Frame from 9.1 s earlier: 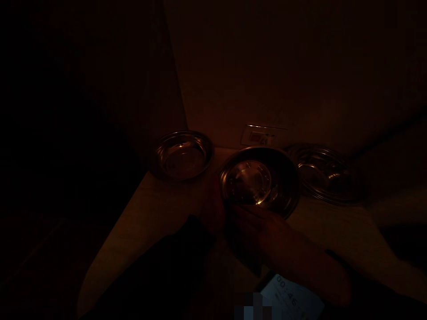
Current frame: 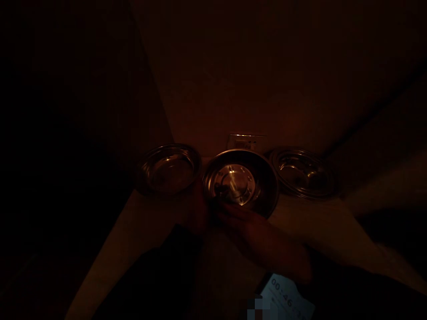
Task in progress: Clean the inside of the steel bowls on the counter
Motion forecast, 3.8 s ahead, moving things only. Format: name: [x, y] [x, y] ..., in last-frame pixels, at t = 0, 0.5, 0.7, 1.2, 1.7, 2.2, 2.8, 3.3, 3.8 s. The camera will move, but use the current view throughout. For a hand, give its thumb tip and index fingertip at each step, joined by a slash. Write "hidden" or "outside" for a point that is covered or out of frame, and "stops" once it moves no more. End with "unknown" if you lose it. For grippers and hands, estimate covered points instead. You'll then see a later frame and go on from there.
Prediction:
dark cleaning cloth: [225, 221] [219, 218] [222, 219] [243, 218] [238, 222] [234, 223] [234, 209] [232, 202] [222, 211]
left hand: [199, 179]/[211, 175] [200, 180]/[210, 176] [201, 178]/[211, 174] [203, 174]/[214, 170] [211, 176]/[224, 174] [205, 179]/[217, 179] [204, 175]/[221, 179] [206, 175]/[221, 176] [203, 179]/[214, 178]
right hand: [226, 228]/[209, 215] [218, 229]/[206, 205] [226, 231]/[209, 209] [254, 232]/[229, 220] [249, 234]/[228, 218] [240, 234]/[220, 216] [239, 216]/[223, 207] [238, 213]/[223, 200] [219, 216]/[207, 200]

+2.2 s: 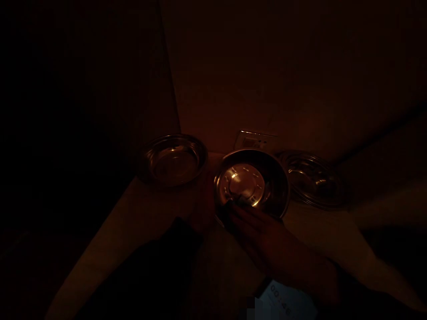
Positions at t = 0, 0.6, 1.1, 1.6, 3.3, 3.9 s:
dark cleaning cloth: [237, 222] [238, 208] [236, 201] [227, 209] [245, 223] [239, 228]
right hand: [242, 235]/[224, 214] [242, 216]/[227, 205] [242, 212]/[227, 198] [223, 213]/[211, 196] [255, 235]/[239, 214] [252, 231]/[225, 215]

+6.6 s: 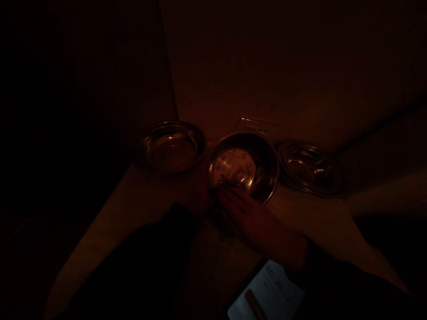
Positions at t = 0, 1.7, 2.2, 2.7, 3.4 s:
dark cleaning cloth: [225, 212] [231, 216] [223, 210] [238, 219] [235, 219]
right hand: [225, 215]/[215, 193] [238, 216]/[224, 197] [224, 212]/[212, 192] [245, 215]/[227, 200] [238, 215]/[224, 198]

